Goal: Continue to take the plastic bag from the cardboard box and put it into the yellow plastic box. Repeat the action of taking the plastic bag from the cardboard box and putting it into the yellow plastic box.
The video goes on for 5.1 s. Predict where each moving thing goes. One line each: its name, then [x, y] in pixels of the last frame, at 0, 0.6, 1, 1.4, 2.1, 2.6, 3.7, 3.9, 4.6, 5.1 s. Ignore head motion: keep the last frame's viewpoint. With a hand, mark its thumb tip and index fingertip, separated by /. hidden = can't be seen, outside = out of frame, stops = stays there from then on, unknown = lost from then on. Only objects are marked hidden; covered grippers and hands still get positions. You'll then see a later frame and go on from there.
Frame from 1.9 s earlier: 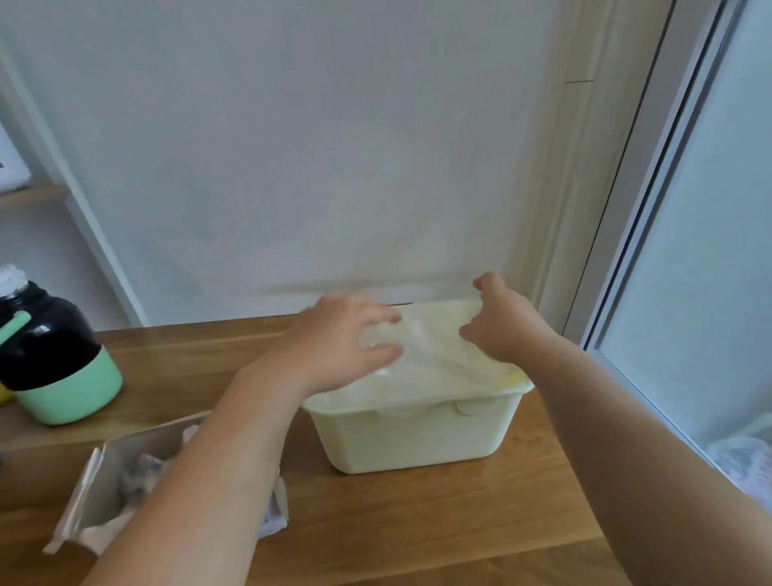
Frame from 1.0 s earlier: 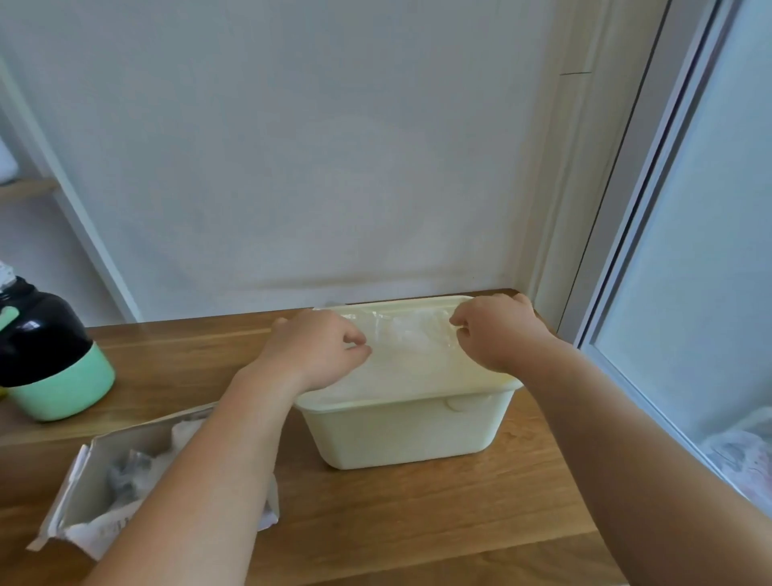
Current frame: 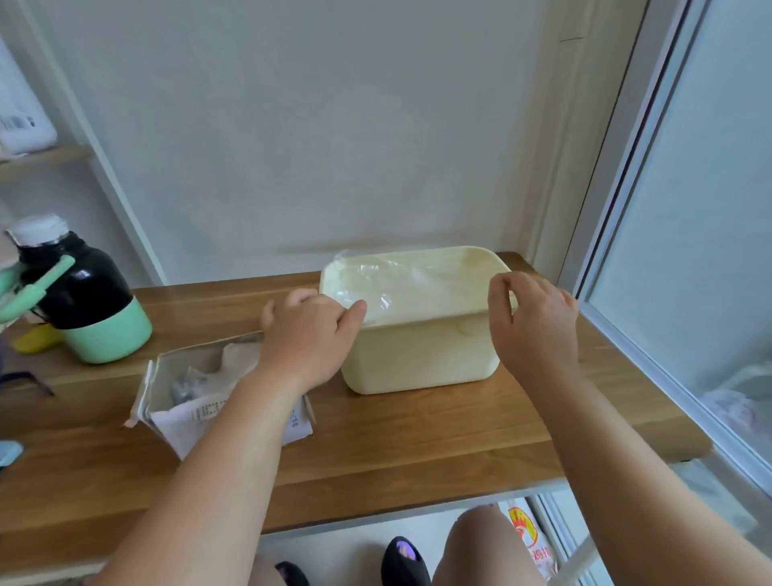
clear plastic glove: hidden hidden [234, 368] [233, 357] [298, 219] [327, 193] [399, 235] [417, 268] [419, 291] [413, 295]
left hand: [357, 299]/[340, 350] [270, 307]/[277, 288] [237, 368]/[232, 399] [254, 331]/[248, 318] [233, 366]/[243, 348] [300, 226]/[273, 210] [398, 257]/[371, 199] [417, 285]/[398, 272] [404, 300]/[415, 290] [377, 336]/[390, 324]
right hand: [501, 279]/[491, 290] [393, 283]/[389, 282] [261, 345]/[253, 334] [244, 346]/[257, 362] [384, 174]/[365, 169] [394, 183]/[375, 174] [442, 226]/[438, 229] [461, 256]/[452, 264] [454, 333]/[436, 301] [447, 333]/[437, 296]

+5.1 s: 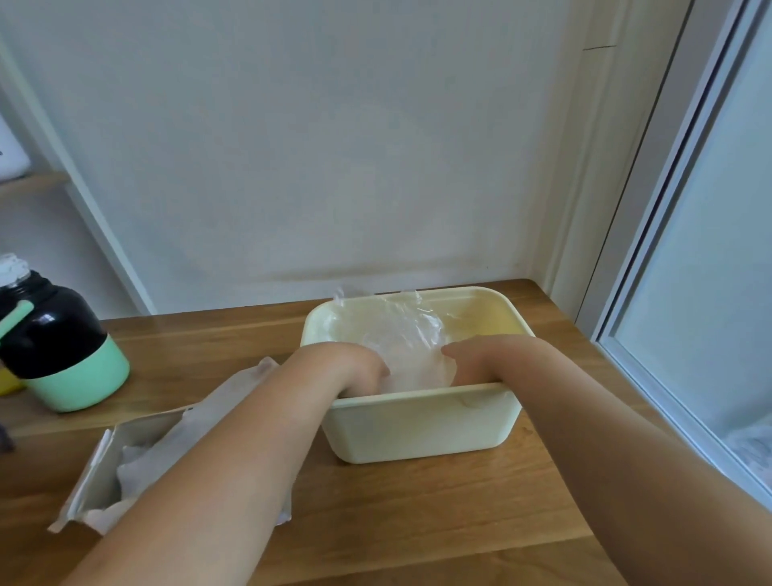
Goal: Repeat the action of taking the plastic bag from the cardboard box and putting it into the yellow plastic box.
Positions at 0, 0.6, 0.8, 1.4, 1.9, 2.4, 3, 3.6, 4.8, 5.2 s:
clear plastic glove: [408, 348] [390, 338] [390, 338] [390, 338] [390, 338] [390, 338] hidden hidden hidden hidden
clear plastic glove: [199, 423] [199, 423] [199, 423] [199, 423] [180, 442] [218, 363] [354, 392] [396, 338] [327, 375] [327, 375]
left hand: [367, 392]/[384, 372] [386, 324]/[391, 328] [394, 348]/[405, 340] [204, 393]/[208, 361] [191, 414]/[186, 401] [273, 424]/[243, 338] [316, 308]/[330, 302] [300, 314]/[316, 262] [373, 323]/[376, 305] [270, 342]/[286, 331]
right hand: [448, 392]/[438, 341] [450, 321]/[441, 298] [461, 310]/[461, 295] [337, 360]/[328, 341] [230, 413]/[238, 358] [306, 301]/[307, 290] [422, 334]/[434, 273] [474, 286]/[459, 240] [456, 341]/[438, 309] [358, 322]/[347, 305]

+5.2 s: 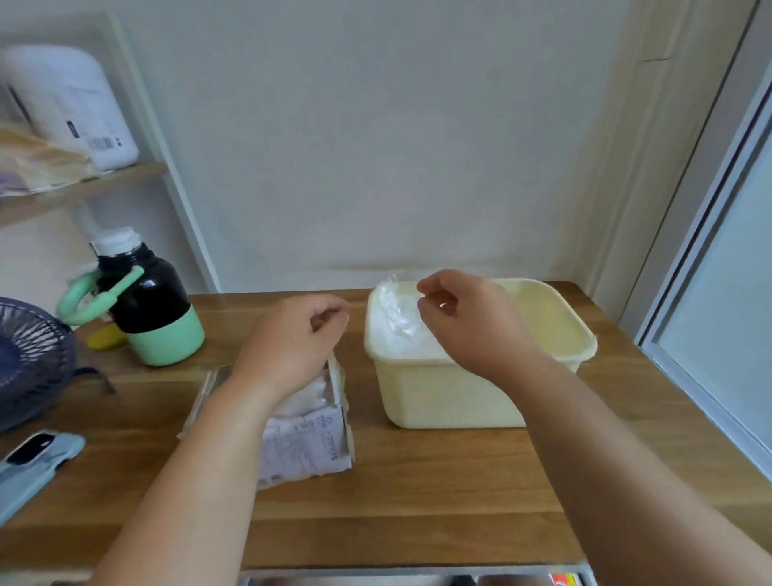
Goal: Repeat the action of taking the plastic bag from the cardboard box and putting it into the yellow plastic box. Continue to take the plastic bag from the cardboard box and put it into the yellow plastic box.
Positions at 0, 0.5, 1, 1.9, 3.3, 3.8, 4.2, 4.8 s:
clear plastic glove: hidden [301, 398] [295, 378] [410, 304] [430, 305] [454, 336] [453, 339] [452, 326]
left hand: [342, 309]/[354, 302] [288, 409]/[285, 413] [317, 390]/[288, 345] [386, 292]/[357, 255] [312, 254]/[341, 244] [445, 339]/[440, 324] [435, 357]/[427, 352] [421, 215]/[424, 239]
right hand: [420, 295]/[409, 282] [315, 387]/[297, 367] [302, 359]/[298, 372] [513, 220]/[461, 255] [529, 293]/[533, 279] [504, 320]/[476, 288] [477, 366]/[470, 331] [417, 254]/[421, 232]

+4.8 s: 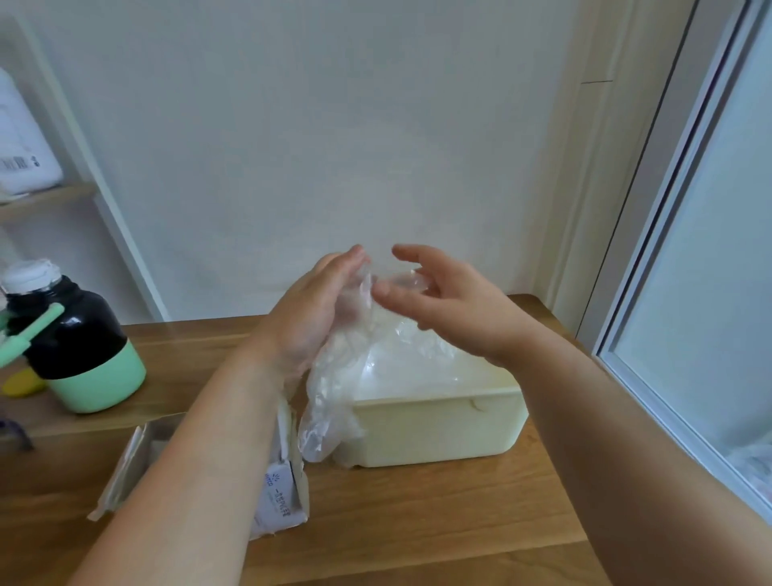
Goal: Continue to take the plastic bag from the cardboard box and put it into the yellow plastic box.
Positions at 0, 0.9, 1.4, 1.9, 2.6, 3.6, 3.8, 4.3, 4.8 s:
clear plastic glove: [344, 362] [397, 327] [431, 334] [424, 300] [433, 340] [401, 350] stops
left hand: [373, 246]/[381, 266] [297, 222]/[264, 195] [430, 371]/[422, 363] [433, 320]/[401, 272] [410, 346]/[406, 368] [394, 332]/[388, 353] [352, 317]/[373, 318] [239, 441]/[229, 445] [247, 411]/[234, 390]
right hand: [371, 287]/[377, 259] [476, 278]/[474, 285] [516, 328]/[515, 306] [453, 257]/[446, 248] [499, 348]/[484, 333] [481, 309]/[453, 298] [450, 298]/[419, 288] [261, 427]/[243, 406] [241, 412]/[241, 429]

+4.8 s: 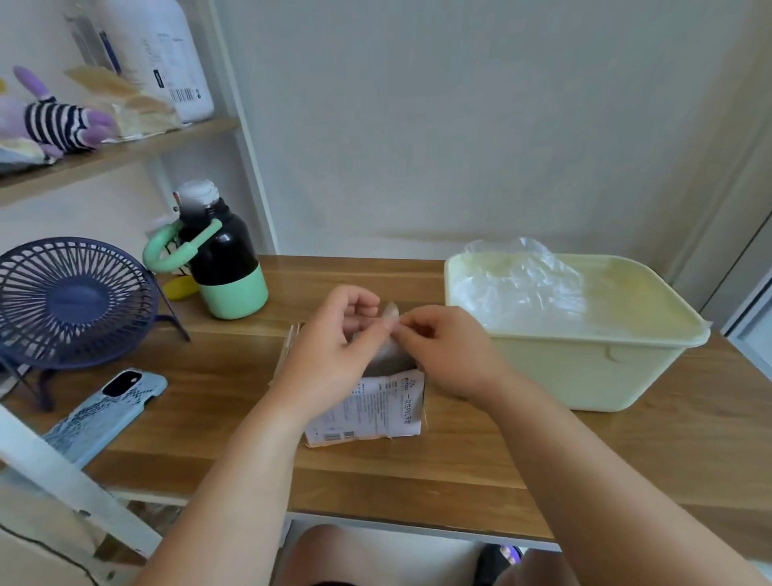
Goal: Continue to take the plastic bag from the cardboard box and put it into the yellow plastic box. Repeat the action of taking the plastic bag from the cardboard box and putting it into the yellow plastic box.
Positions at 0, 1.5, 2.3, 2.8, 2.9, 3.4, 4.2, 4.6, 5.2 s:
clear plastic glove: [388, 338] [366, 333] [489, 224] [618, 216] [605, 243] [583, 292] [572, 284] stops
clear plastic glove: hidden hidden hidden [404, 301] [404, 301] [404, 301] [404, 301] [404, 301] [455, 221]
left hand: [398, 320]/[389, 300] [344, 302]/[348, 296] [435, 307]/[418, 247] [507, 216]/[500, 194] [499, 218]/[493, 165] [548, 292]/[529, 319] [539, 286]/[525, 272] [407, 275]/[385, 229] [421, 264]/[383, 215]
right hand: [386, 323]/[383, 338] [383, 312]/[391, 335] [571, 176]/[568, 192] [672, 221]/[670, 210] [664, 258]/[664, 234] [618, 310]/[621, 312] [606, 273]/[589, 262] [453, 280]/[443, 268] [513, 172]/[509, 198]

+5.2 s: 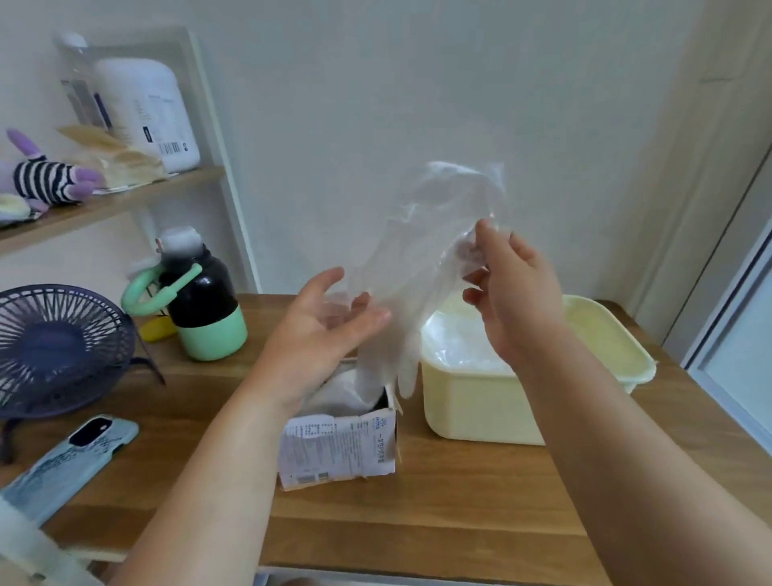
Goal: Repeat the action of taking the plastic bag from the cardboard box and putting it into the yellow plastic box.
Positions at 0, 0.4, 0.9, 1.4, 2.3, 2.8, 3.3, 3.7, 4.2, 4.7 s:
clear plastic glove: [416, 272] [491, 276] [540, 310] [508, 333] [507, 325] stops
clear plastic glove: hidden hidden hidden hidden [371, 385] [349, 393] [354, 389] [357, 366] [384, 302] [513, 267]
left hand: [386, 312]/[355, 263] [448, 269]/[458, 276] [544, 296]/[523, 287] [508, 368]/[516, 361] [381, 334]/[397, 326] [348, 400]/[343, 409] [346, 388]/[351, 381] [356, 352]/[335, 310] [397, 329]/[378, 289] [531, 325]/[482, 224]
right hand: [470, 226]/[467, 250] [532, 260]/[545, 249] [576, 326]/[570, 314] [543, 326]/[524, 300] [464, 316]/[447, 303] [368, 389]/[347, 364] [375, 386]/[358, 365] [363, 343]/[358, 361] [420, 284]/[413, 280] [529, 260]/[537, 253]

